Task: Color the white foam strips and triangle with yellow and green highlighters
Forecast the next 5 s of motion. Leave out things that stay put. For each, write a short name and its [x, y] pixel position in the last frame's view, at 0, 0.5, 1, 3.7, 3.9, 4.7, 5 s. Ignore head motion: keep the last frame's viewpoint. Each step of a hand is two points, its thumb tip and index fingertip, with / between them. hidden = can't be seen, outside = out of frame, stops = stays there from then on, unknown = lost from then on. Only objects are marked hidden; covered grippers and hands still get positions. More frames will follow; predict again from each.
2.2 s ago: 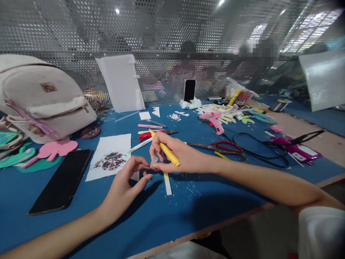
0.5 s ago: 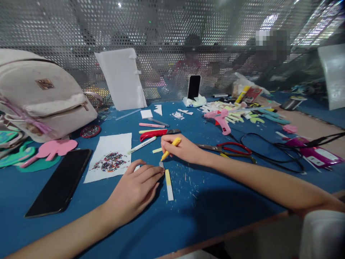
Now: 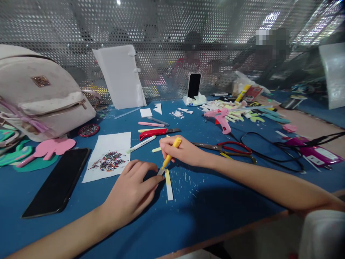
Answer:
yellow highlighter: [171, 153] [172, 159] [179, 147] [193, 136] stops
clear cap of yellow highlighter: [161, 172] [161, 174] [161, 153] [206, 136] stops
white highlighter with green end: [141, 145] [141, 145] [141, 145] hidden [223, 240] [194, 187] [181, 188]
left hand: [154, 183]/[165, 179] [154, 183]/[165, 181] [147, 167]/[152, 160] unknown
right hand: [159, 147]/[167, 159] [158, 158]/[169, 166] [167, 153]/[170, 151] outside [243, 257]/[246, 257] [184, 204]/[184, 188] [172, 209]/[173, 184]

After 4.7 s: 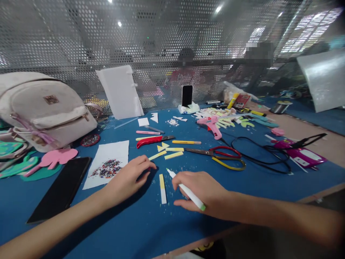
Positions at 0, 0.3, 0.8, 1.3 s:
white highlighter with green end: [187, 191] [175, 193] [184, 178] [181, 165]
half-yellow white foam strip: [163, 189] [163, 189] [161, 183] [160, 180]
left hand: [155, 176]/[156, 169] [159, 180]/[160, 172] [147, 181]/[147, 182] [150, 184]/[153, 175]
right hand: [176, 206]/[176, 191] [166, 213]/[167, 188] [177, 189]/[177, 176] [170, 163]/[169, 164]

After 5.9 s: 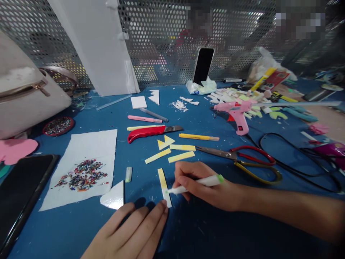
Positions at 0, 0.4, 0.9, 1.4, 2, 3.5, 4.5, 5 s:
white highlighter with green end: [197, 184] [198, 187] [198, 185] [197, 182] [197, 182] [195, 187] [196, 189] [197, 191]
left hand: [162, 244]/[167, 216] [163, 247]/[167, 216] [162, 246]/[167, 215] [163, 248]/[168, 216] [165, 248]/[168, 215] [166, 255]/[167, 217] stops
right hand: [176, 180]/[185, 191] [176, 180]/[186, 193] [177, 178]/[188, 192] [177, 176]/[186, 192] [177, 175]/[185, 192] [176, 182]/[186, 195] [174, 190]/[184, 196] [174, 188]/[184, 197]

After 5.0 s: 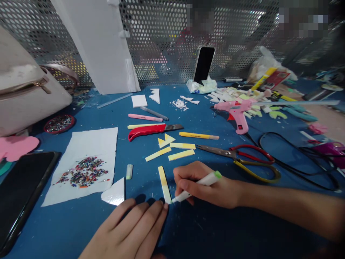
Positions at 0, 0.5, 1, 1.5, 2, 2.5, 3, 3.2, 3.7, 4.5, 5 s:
white highlighter with green end: [197, 188] [195, 184] [197, 183] [196, 181] [198, 183] [206, 178] [198, 185] [195, 186] [197, 190] [208, 191] [215, 195]
half-yellow white foam strip: [164, 185] [164, 185] [164, 185] [164, 185] [164, 185] [164, 185] [167, 187] [165, 191] [165, 200] [167, 206] [170, 217]
left hand: [167, 249]/[167, 213] [167, 247]/[167, 212] [168, 248]/[168, 213] [167, 246]/[167, 212] [166, 250]/[168, 214] [161, 227]/[161, 204] [161, 228]/[170, 206] [163, 228]/[171, 204] [147, 195]/[152, 186] [145, 198]/[153, 193] [149, 203]/[157, 197]
right hand: [175, 184]/[184, 193] [175, 182]/[177, 190] [176, 175]/[180, 187] [175, 176]/[177, 186] [177, 174]/[180, 188] [186, 168]/[183, 181] [178, 177]/[169, 177] [178, 186]/[167, 185] [180, 194]/[169, 195] [190, 192]/[176, 187] [184, 205]/[195, 199]

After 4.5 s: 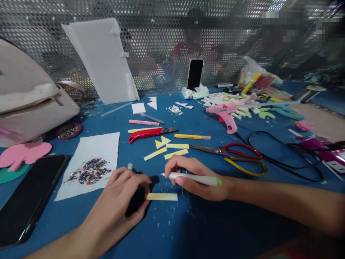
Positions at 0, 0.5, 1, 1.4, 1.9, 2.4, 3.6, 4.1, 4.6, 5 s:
white highlighter with green end: [193, 178] [200, 182] [196, 190] [194, 191] [194, 191] [194, 190] [193, 191] [193, 188] stops
half-yellow white foam strip: [162, 196] [164, 205] stops
left hand: [143, 190]/[150, 186] [146, 194]/[153, 189] [146, 196]/[152, 191] [147, 195]/[154, 189] [147, 196]/[153, 191] [148, 197]/[153, 192] stops
right hand: [177, 178]/[169, 178] [174, 192]/[184, 188] [172, 199]/[188, 194] [169, 202]/[187, 198] [170, 202]/[189, 198] [169, 202]/[187, 199] [169, 201]/[187, 200] [168, 199]/[186, 201] [168, 202]/[187, 202] [167, 198]/[185, 201]

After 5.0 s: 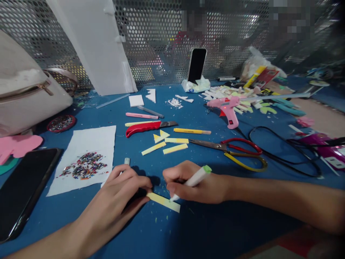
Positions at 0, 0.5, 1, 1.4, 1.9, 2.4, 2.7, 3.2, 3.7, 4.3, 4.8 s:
white highlighter with green end: [192, 183] [192, 183] [194, 184] [192, 182] [193, 182] [193, 186] [194, 184] [193, 182] [193, 187] [194, 190] [194, 187]
right hand: [166, 194]/[184, 196] [166, 195]/[185, 197] [165, 194]/[185, 195] [166, 195]/[186, 194] [166, 194]/[186, 194] [168, 197]/[189, 194] [168, 200]/[188, 195] [166, 197]/[181, 196] [166, 200]/[178, 197] [165, 203]/[176, 198] [166, 200]/[179, 196]

